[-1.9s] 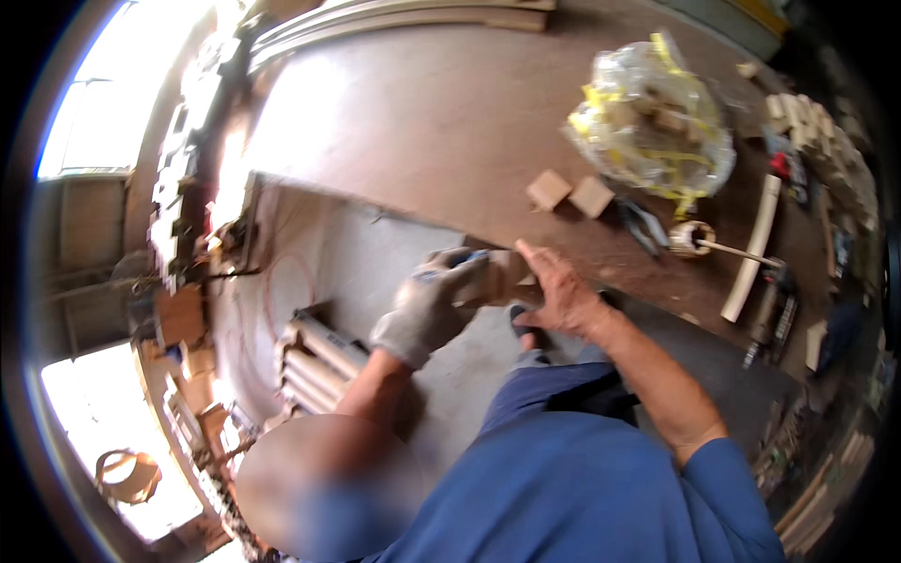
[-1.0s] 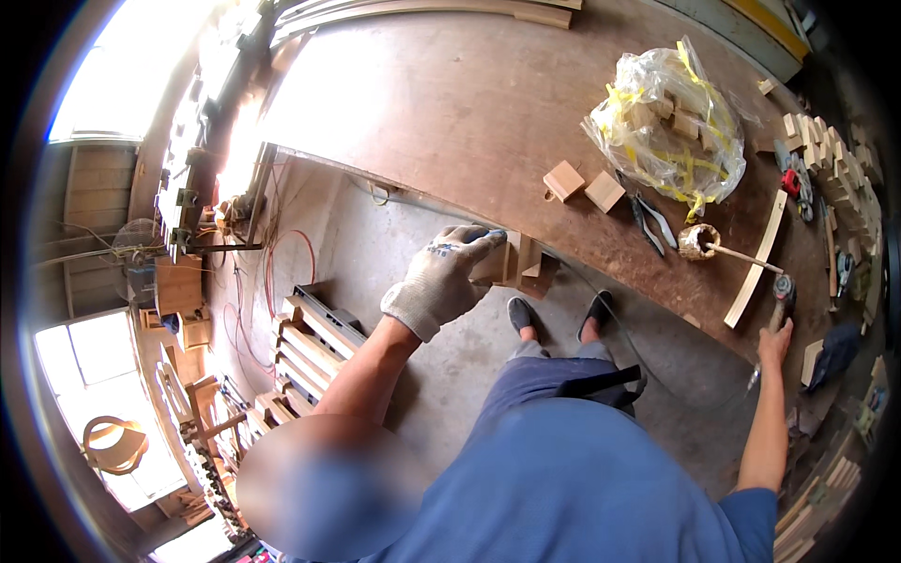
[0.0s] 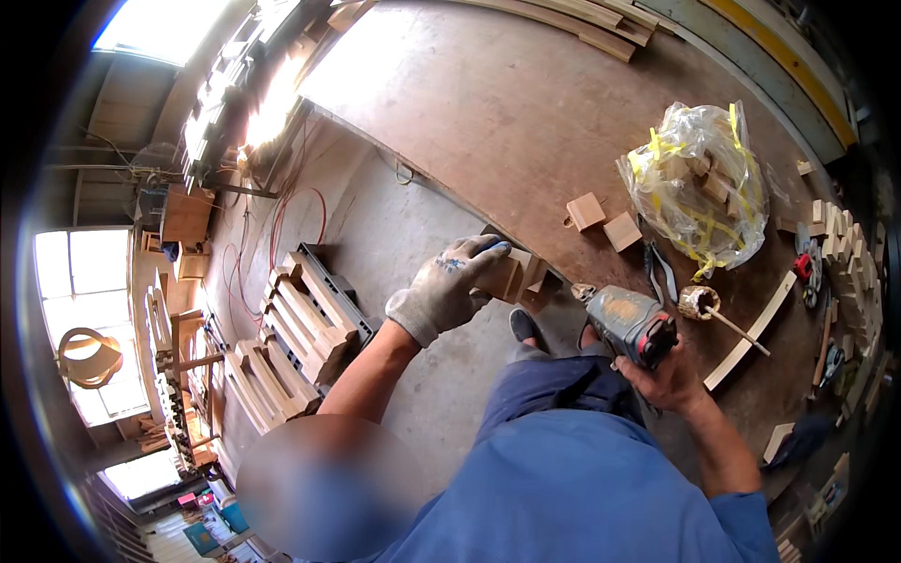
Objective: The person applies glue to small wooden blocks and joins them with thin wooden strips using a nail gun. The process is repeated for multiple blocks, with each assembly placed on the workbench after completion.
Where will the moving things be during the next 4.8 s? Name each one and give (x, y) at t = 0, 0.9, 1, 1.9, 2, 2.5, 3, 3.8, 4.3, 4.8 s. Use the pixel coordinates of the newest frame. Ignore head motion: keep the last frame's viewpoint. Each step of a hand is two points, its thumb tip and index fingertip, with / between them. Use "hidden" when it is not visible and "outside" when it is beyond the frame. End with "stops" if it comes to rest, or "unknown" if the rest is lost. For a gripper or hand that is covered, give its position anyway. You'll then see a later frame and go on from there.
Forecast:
grey pneumatic nail gun: (631, 328) (601, 312) (601, 311) (583, 290) (582, 291) (579, 287) (583, 287) (576, 310) stops
right hand: (621, 365)/(628, 351) (600, 357)/(605, 348) (600, 356)/(605, 347) (588, 345)/(589, 326) (586, 350)/(587, 327) (584, 346)/(585, 321) (590, 337)/(589, 325) (586, 355)/(588, 344) (582, 351)/(580, 340) (588, 357)/(587, 341)

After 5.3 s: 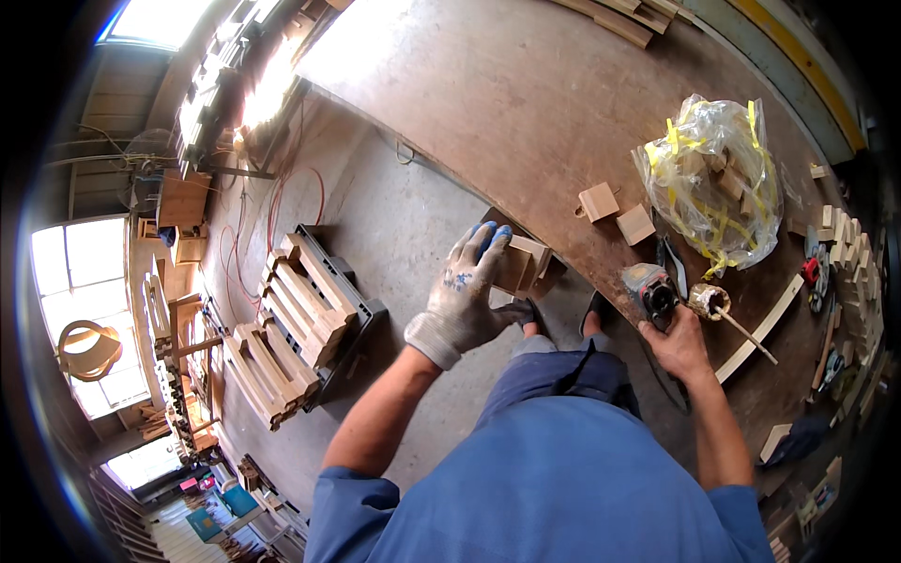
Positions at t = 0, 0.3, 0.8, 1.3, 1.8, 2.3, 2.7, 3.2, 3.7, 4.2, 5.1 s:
grey pneumatic nail gun: (652, 296) (663, 296) (662, 296) (663, 296) (602, 310) (584, 304) (583, 303) (591, 310) (574, 326) (573, 324) (733, 391)
left hand: (517, 306)/(507, 230) (523, 297)/(501, 229) (510, 314)/(497, 236) (479, 289)/(516, 233) (490, 302)/(500, 232) (494, 299)/(504, 232) (495, 297)/(504, 233) (495, 300)/(504, 232) (498, 299)/(505, 231) (493, 295)/(506, 232) (487, 294)/(487, 229)
right hand: (642, 326)/(652, 311) (653, 322)/(667, 306) (654, 321)/(668, 308) (654, 322)/(667, 310) (601, 345)/(601, 329) (584, 342)/(585, 324) (583, 342)/(585, 318) (588, 347)/(587, 331) (575, 359)/(578, 342) (573, 354)/(576, 341) (715, 410)/(727, 396)

